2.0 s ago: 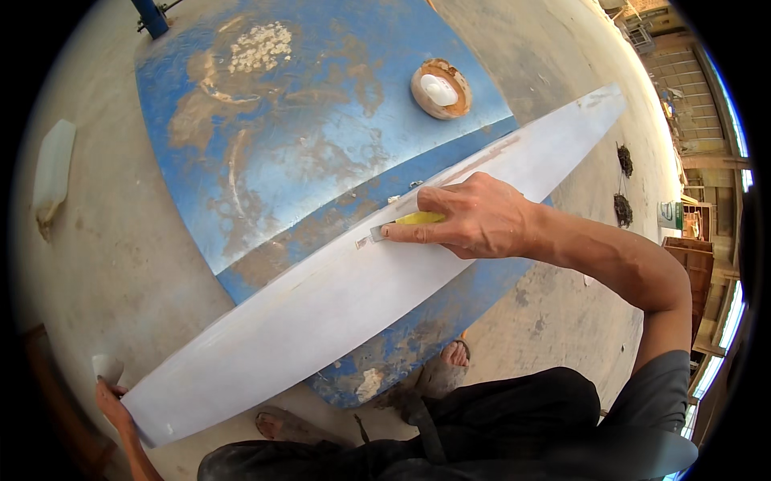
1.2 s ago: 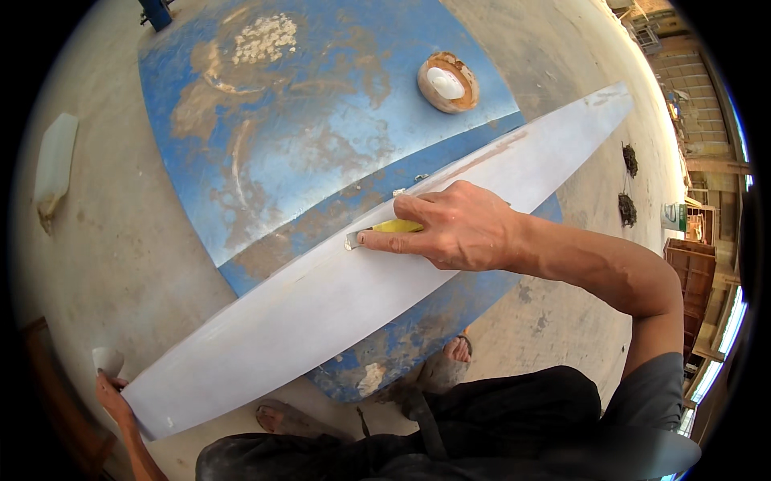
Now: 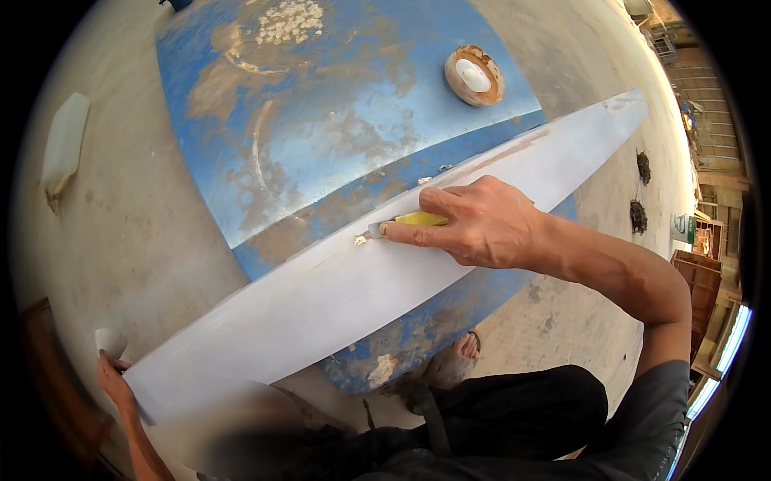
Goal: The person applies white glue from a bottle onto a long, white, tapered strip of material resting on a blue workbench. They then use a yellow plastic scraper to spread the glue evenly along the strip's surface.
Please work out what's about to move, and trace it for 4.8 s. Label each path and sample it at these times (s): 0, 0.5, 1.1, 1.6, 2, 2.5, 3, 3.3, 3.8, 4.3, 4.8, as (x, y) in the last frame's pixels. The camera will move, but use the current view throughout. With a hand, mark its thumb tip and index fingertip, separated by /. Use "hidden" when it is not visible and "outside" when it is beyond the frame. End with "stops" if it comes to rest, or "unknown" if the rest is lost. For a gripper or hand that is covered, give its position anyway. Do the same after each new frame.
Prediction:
yellow-handled scraper: (411, 221) (398, 232) (382, 234) (395, 228) (392, 232) (359, 252) (379, 241) (371, 241) (347, 256) (354, 252) (329, 263)
right hand: (435, 230)/(387, 228) (427, 237)/(377, 236) (417, 239)/(364, 240) (419, 236)/(371, 238) (414, 242)/(365, 242) (391, 254)/(343, 255) (400, 253)/(352, 252) (401, 251)/(351, 251) (384, 262)/(331, 262) (382, 262)/(330, 259) (367, 270)/(317, 268)

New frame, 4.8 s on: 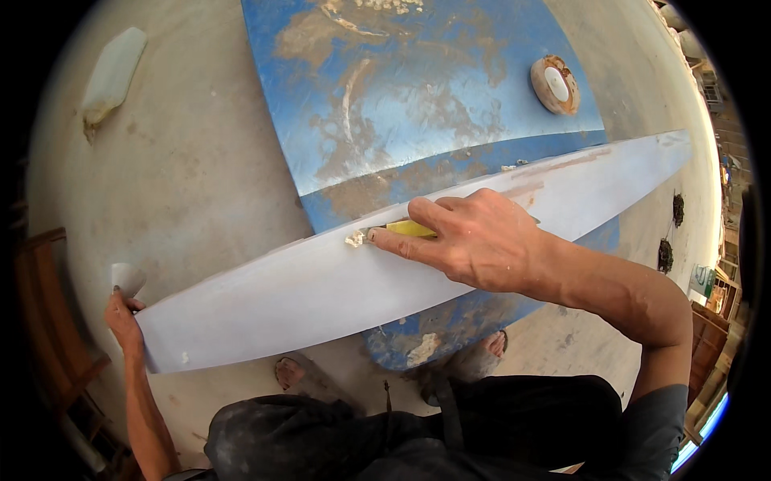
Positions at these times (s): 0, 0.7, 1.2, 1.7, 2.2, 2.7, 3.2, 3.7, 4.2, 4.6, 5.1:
yellow-handled scraper: (405, 228) (391, 235) (420, 230) (383, 237) (400, 231) (364, 243) (383, 237) (342, 247) (365, 243) (334, 252) (353, 244)
right hand: (440, 242)/(391, 231) (421, 246)/(368, 237) (443, 245)/(390, 233) (410, 248)/(359, 238) (425, 249)/(372, 236) (402, 252)/(349, 243) (410, 255)/(358, 243) (382, 258)/(328, 246) (394, 259)/(341, 246) (372, 265)/(322, 252) (379, 261)/(326, 247)

